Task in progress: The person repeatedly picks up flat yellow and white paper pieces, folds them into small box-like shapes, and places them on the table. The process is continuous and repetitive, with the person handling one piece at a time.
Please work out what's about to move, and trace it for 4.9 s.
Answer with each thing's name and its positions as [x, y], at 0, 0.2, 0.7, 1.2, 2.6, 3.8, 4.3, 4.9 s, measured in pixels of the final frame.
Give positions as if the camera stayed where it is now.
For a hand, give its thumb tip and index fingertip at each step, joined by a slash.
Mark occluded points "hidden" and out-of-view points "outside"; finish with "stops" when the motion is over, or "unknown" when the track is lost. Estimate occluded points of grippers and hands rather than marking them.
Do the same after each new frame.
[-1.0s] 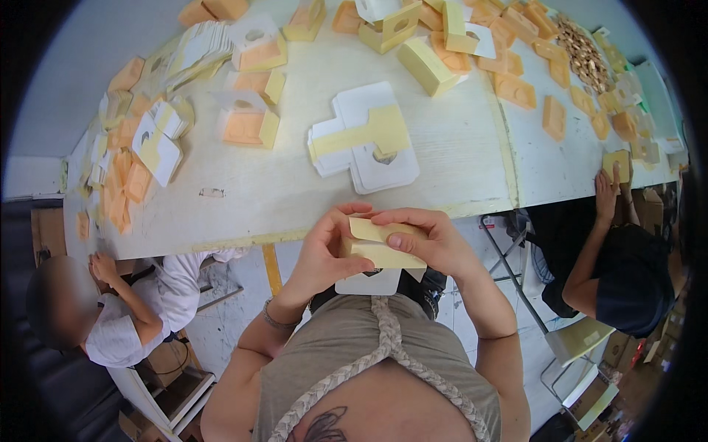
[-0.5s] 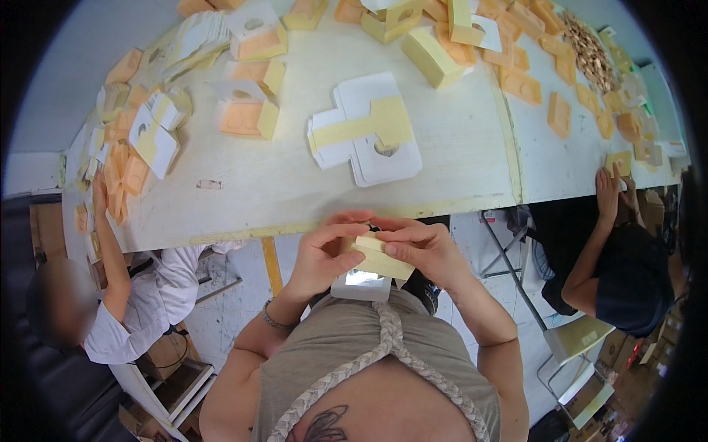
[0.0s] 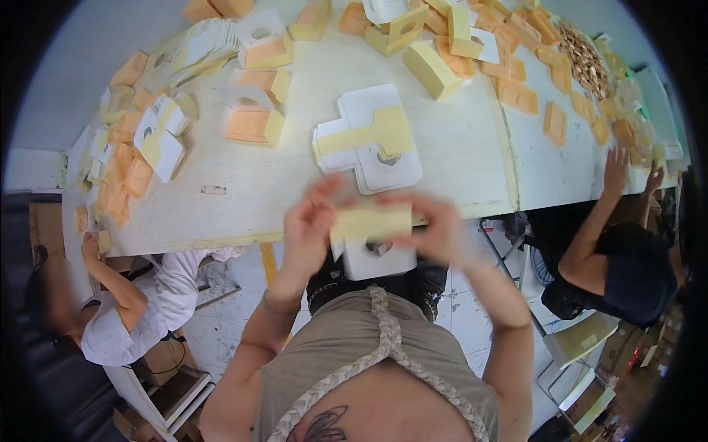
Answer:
yellow and white paper box: [374, 234] outside outside outside hidden hidden hidden hidden
yellow and white paper box: [370, 137] [370, 137] [383, 146] [382, 184] [375, 239] [445, 27] stops
yellow and white paper box: hidden hidden hidden [398, 114] [398, 114] [406, 121] [402, 115] [390, 191]
left hand: [320, 197]/[321, 178] [326, 164]/[304, 135] [350, 165]/[336, 130] [367, 215]/[339, 159] [360, 241]/[356, 213] [346, 146]/[318, 118] [357, 141]/[331, 111] [387, 256]/[363, 156]
right hand: [394, 222]/[392, 185] [415, 90]/[436, 71] [413, 120]/[415, 107] [412, 214]/[420, 168] [382, 265]/[390, 216] [441, 116]/[444, 107] [440, 111]/[443, 100] [404, 174]/[415, 133]

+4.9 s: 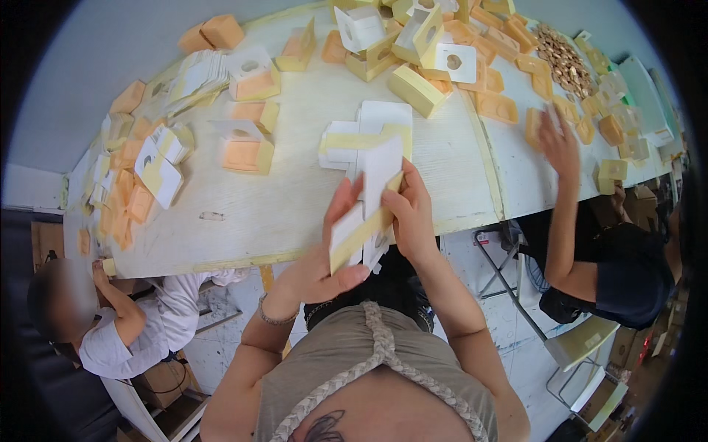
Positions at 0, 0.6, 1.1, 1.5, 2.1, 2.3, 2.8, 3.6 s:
yellow and white paper box: [366, 210] [348, 206] [368, 235] [365, 248] [363, 252] [357, 248] [448, 13] [448, 13]
yellow and white paper box: [371, 135] [371, 135] [371, 135] [371, 135] [371, 135] [371, 135] [371, 135] [362, 161]
left hand: [367, 269]/[341, 180] [356, 238]/[310, 183] [356, 256]/[353, 222] [363, 252]/[350, 230] [357, 265]/[343, 220] [347, 251]/[342, 224] [333, 187]/[309, 158] [337, 175]/[332, 150]
right hand: [382, 194]/[392, 154] [392, 208]/[408, 160] [378, 262]/[379, 235] [384, 237]/[383, 210] [374, 242]/[363, 228] [368, 265]/[371, 226] [403, 136]/[424, 113] [399, 161]/[396, 142]

